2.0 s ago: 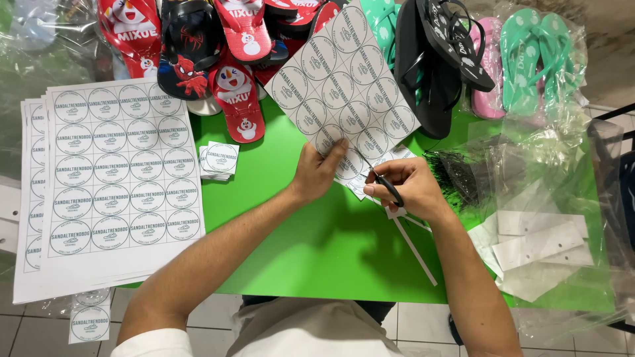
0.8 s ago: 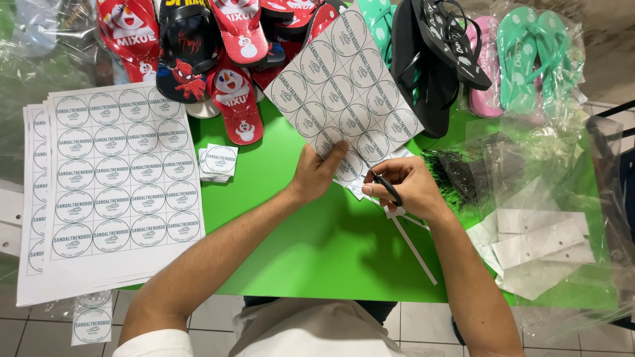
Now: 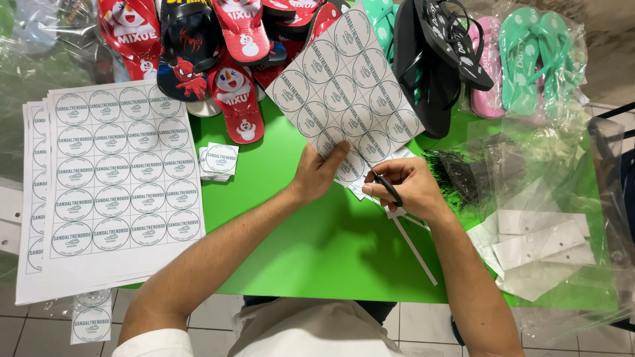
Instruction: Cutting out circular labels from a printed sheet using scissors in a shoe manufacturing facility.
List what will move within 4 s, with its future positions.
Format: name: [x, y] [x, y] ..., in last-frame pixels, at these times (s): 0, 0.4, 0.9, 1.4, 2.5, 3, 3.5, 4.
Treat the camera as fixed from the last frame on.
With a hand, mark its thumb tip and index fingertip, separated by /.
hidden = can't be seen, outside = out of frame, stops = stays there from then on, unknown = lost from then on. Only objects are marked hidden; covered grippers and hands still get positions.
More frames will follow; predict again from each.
printed sheet of circular labels: [345, 93] [347, 93] [347, 92] [345, 93] [326, 82] [333, 82] [324, 82] [308, 76]
black-handled scissors: [380, 178] [380, 179] [380, 179] [379, 179] [375, 180] [393, 156] [398, 156] [395, 150]
left hand: [352, 135]/[358, 149] [351, 136]/[360, 146] [350, 139]/[354, 153] [350, 141]/[356, 157] [337, 134]/[346, 141] [345, 141]/[351, 147] [338, 135]/[346, 149] [327, 132]/[336, 142]
right hand: [364, 192]/[366, 183] [363, 192]/[366, 183] [362, 192]/[366, 183] [362, 192]/[366, 184] [361, 196]/[363, 181] [365, 164]/[380, 146] [371, 162]/[383, 146] [375, 154]/[386, 142]

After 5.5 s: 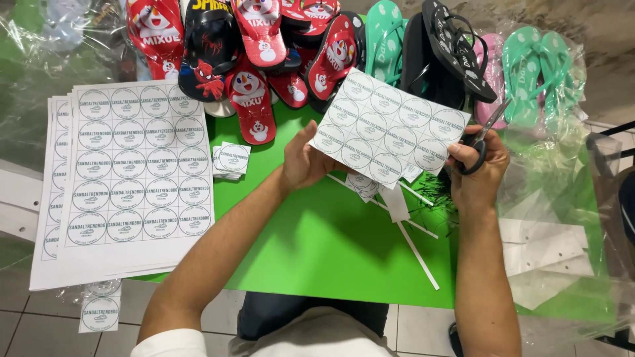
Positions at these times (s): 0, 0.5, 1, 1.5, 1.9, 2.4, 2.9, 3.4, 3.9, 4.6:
printed sheet of circular labels: [389, 127] [395, 125] [391, 119] [373, 99] [343, 76] [348, 82] stops
black-handled scissors: [480, 137] [476, 135] [470, 138] [433, 150] [392, 168] [377, 170] [372, 168] [374, 169] stops
left hand: [313, 119]/[355, 127] [354, 154]/[357, 142] [354, 150]/[357, 141] [349, 142]/[350, 128] [345, 132]/[329, 112] [348, 131]/[341, 117] [350, 133]/[344, 121] stops
right hand: [448, 145]/[466, 132] [448, 138]/[466, 125] [441, 136]/[464, 122] [404, 161]/[420, 141] [371, 178]/[376, 164] [361, 176]/[363, 173] [357, 178]/[358, 171] [358, 178]/[361, 171] stops

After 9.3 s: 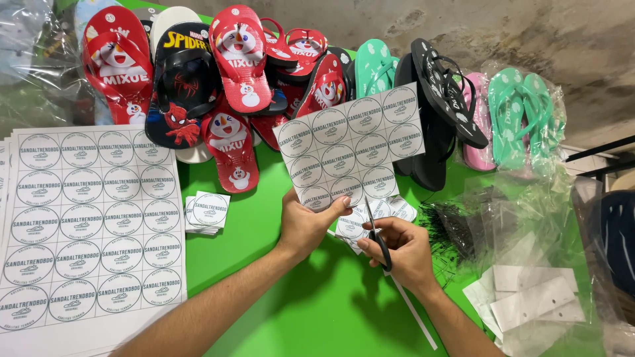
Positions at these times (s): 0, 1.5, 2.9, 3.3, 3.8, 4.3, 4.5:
printed sheet of circular labels: [348, 146] [354, 149] [357, 152] [359, 152] [361, 153] stops
left hand: [349, 198]/[339, 183] [353, 200]/[345, 186] [357, 206]/[348, 191] [357, 207]/[349, 194] [358, 207]/[352, 195] stops

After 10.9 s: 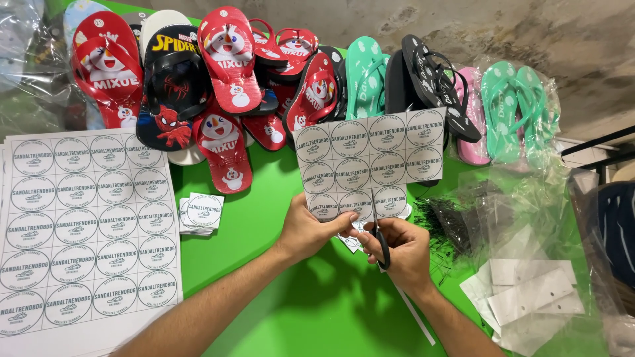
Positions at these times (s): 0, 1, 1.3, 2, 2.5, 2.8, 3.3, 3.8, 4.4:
printed sheet of circular labels: [368, 164] [369, 163] [368, 163] [345, 155] [364, 166] [359, 156] [373, 149] [382, 144] [381, 148]
black-handled scissors: [377, 228] [377, 228] [377, 226] [377, 230] [437, 149] [432, 140] [451, 135] [460, 132] [461, 141]
left hand: [355, 213]/[349, 214] [354, 214]/[350, 211] [354, 214]/[350, 211] [346, 207]/[339, 195] [345, 211]/[341, 205] [334, 195]/[329, 178] [348, 325]/[309, 267] [318, 319]/[275, 254] [286, 201]/[271, 196]
right hand: [358, 238]/[365, 231] [360, 237]/[366, 229] [358, 236]/[366, 229] [358, 239]/[365, 225] [420, 145]/[419, 135] [401, 142]/[417, 131] [420, 134]/[435, 124] [431, 134]/[444, 127] [433, 135]/[447, 128]

